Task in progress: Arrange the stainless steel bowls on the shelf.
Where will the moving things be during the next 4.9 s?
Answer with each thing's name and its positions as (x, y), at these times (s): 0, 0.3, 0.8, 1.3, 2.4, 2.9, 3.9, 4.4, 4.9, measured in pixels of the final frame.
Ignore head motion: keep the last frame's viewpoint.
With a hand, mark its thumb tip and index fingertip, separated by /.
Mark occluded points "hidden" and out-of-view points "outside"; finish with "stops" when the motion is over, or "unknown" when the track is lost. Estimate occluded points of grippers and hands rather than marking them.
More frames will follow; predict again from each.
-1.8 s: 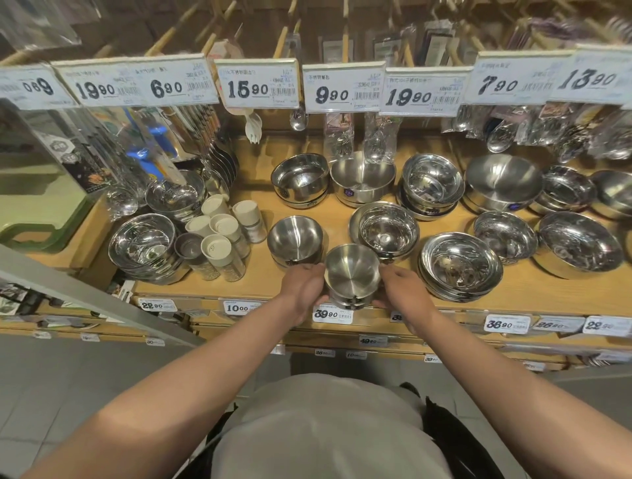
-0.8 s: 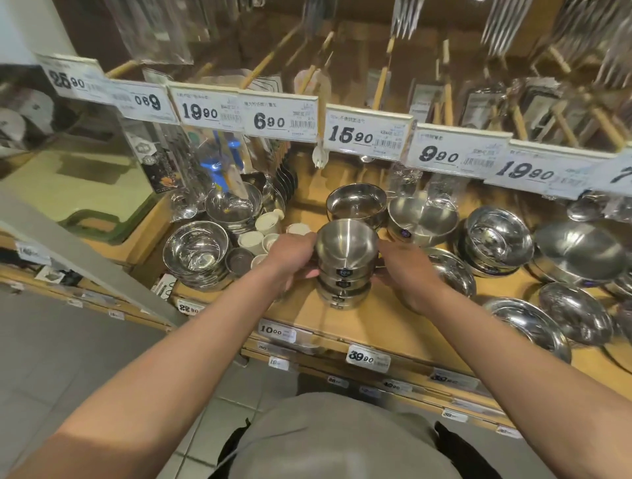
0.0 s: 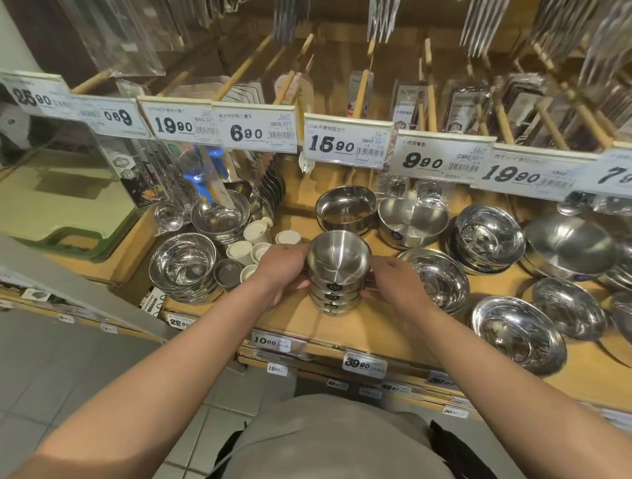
medium polished steel bowl: (622, 321) (622, 321) (622, 321) (622, 321) (622, 321) outside outside outside outside
left hand: (310, 249)/(316, 257) (307, 248)/(312, 256) (300, 242)/(304, 252) (389, 236)/(396, 244) (507, 342)/(486, 336) (498, 323)/(480, 313) (555, 321)/(565, 314) outside outside
right hand: (370, 258)/(364, 275) (368, 253)/(367, 273) (383, 254)/(381, 273) (522, 272)/(504, 277) outside/(627, 376) outside outside outside outside

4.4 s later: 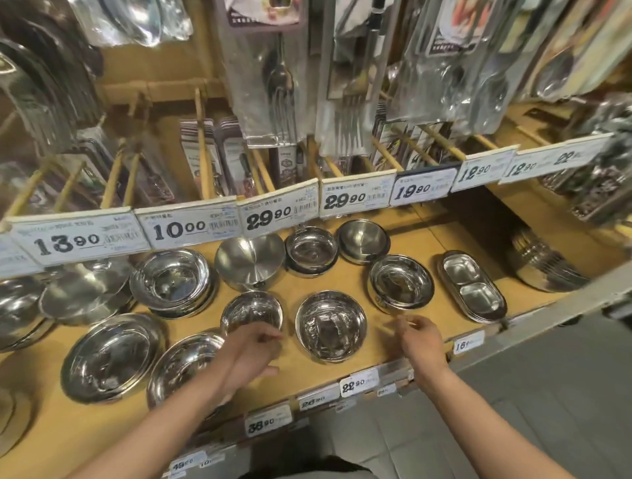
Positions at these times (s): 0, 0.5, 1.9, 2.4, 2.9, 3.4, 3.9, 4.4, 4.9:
small polished steel bowl: (401, 281) (396, 280) (409, 253) (308, 350) (298, 362) (304, 360) (294, 347) (276, 350) (288, 341)
small polished steel bowl: (252, 313) (252, 313) (252, 313) (252, 313) (252, 313) (252, 318) (261, 323) (271, 330) (285, 320)
left hand: (280, 343)/(286, 334) (316, 336)/(321, 348) (306, 339)/(308, 335) (184, 369)/(186, 363) (199, 304)/(204, 314) (223, 312)/(237, 289) (224, 312)/(236, 298) (231, 325)/(238, 332) (257, 322)/(253, 328)
right hand: (396, 315)/(399, 319) (412, 289)/(419, 296) (428, 253)/(429, 240) (327, 341)/(324, 342) (318, 354)/(317, 339) (329, 372)/(325, 358) (316, 338)/(306, 337) (295, 334)/(290, 331) (308, 316)/(309, 321)

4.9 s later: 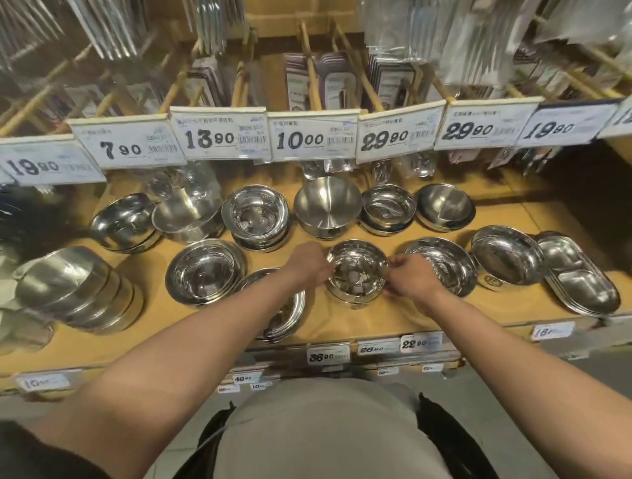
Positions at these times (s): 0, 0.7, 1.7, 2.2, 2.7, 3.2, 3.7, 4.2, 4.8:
medium polished steel bowl: (442, 266) (442, 266) (442, 266) (438, 268) (470, 260) (509, 246) (504, 246) (512, 257) (507, 258)
left hand: (329, 266)/(324, 271) (341, 271)/(336, 264) (335, 261)/(319, 253) (425, 271)/(430, 268) (453, 250)/(437, 251) (488, 224)/(477, 235) (483, 223)/(482, 233) (487, 252)/(485, 262) (481, 242)/(475, 244)
right hand: (379, 270)/(378, 274) (386, 272)/(382, 271) (409, 256)/(408, 256) (463, 279)/(475, 274) (509, 271)/(519, 269) (540, 262)/(545, 266) (533, 263)/(546, 257) (554, 258)/(554, 261) (541, 261)/(552, 278)

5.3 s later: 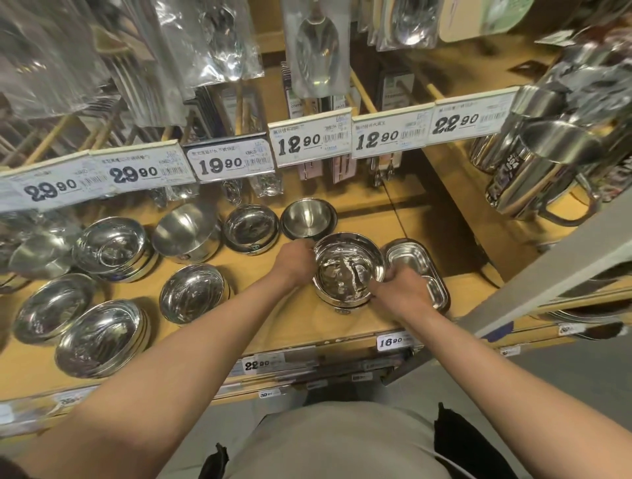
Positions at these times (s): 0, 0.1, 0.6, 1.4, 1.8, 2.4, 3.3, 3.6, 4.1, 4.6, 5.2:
medium polished steel bowl: (348, 269) (347, 268) (351, 270) (356, 273) (361, 275) (357, 279) stops
small polished steel bowl: (205, 314) (205, 314) (205, 314) (205, 314) (205, 314) (205, 314) (267, 318) (263, 315) hidden hidden hidden
small polished steel bowl: (193, 292) (193, 292) (193, 292) (193, 292) (193, 292) (193, 292) (263, 299) stops
wide polished steel bowl with sticker: (346, 299) (346, 299) (349, 299) (359, 301) stops
left hand: (312, 252)/(316, 253) (312, 252)/(316, 253) (318, 254)/(323, 254) (323, 262)/(326, 264) (325, 265)/(332, 270) (158, 279)/(166, 274) (234, 302)/(241, 294) (230, 294)/(236, 296) (193, 254)/(196, 250) (203, 269)/(208, 261) (235, 238)/(238, 243)
right hand: (365, 280)/(380, 282) (364, 280)/(380, 283) (372, 278)/(383, 277) (382, 279)/(385, 272) (388, 282)/(387, 273) (252, 279)/(255, 263) (284, 301)/(286, 293) (282, 286)/(283, 286) (310, 215)/(315, 217) (317, 219)/(327, 219) (319, 222)/(325, 212)

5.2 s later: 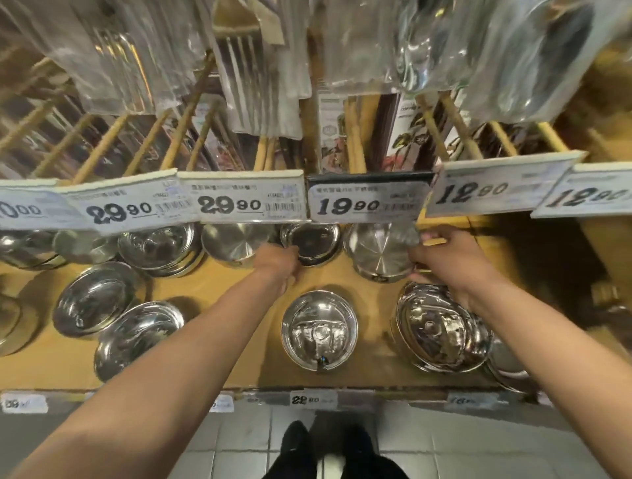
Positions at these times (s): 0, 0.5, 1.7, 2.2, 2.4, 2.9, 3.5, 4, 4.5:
small polished steel bowl: (311, 241) (318, 240) (290, 256) (230, 316) (233, 329) (246, 343) (244, 345) (218, 345) (252, 332)
small brushed steel bowl: (383, 249) (409, 270) (436, 274) (348, 279) (338, 277) (338, 285) (307, 286) (273, 291) (332, 359)
left hand: (294, 249)/(296, 255) (309, 245)/(299, 254) (266, 290)/(277, 283) (213, 349)/(211, 341) (216, 361)/(205, 350) (232, 364)/(216, 359) (222, 369)/(217, 356) (181, 320)/(185, 318) (230, 310)/(227, 316)
right hand: (405, 255)/(414, 244) (428, 288)/(440, 276) (473, 302)/(483, 287) (377, 301)/(372, 289) (366, 298)/(361, 290) (365, 309)/(364, 284) (322, 306)/(328, 287) (281, 317)/(292, 295) (346, 392)/(350, 374)

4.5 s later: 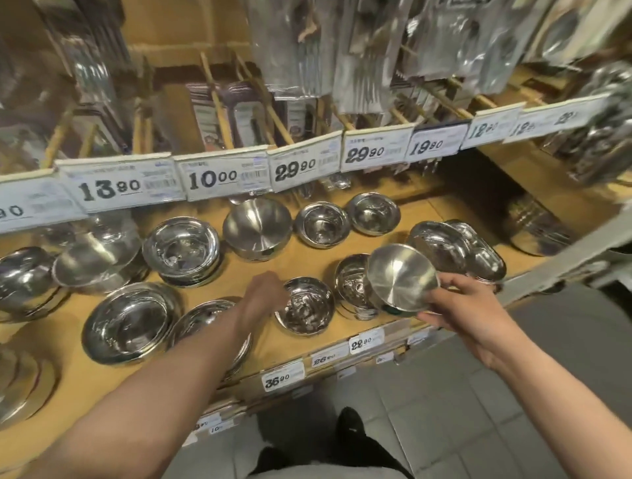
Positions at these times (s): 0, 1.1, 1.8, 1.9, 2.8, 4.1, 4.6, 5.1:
small polished steel bowl: (304, 305) (181, 305) (326, 272) (354, 271) (368, 272) stops
small brushed steel bowl: (401, 278) (289, 320) (284, 317) stops
left hand: (280, 293)/(276, 300) (140, 299)/(155, 295) (292, 253)/(300, 251) (316, 253)/(324, 255) (343, 272)/(348, 256) (339, 275)/(346, 280) stops
right hand: (420, 295)/(417, 283) (304, 323)/(306, 314) (371, 241)/(362, 243) (380, 245)/(373, 249) (391, 266)/(386, 257) (385, 257)/(383, 269) (385, 262)/(383, 269) (381, 261)/(384, 275)

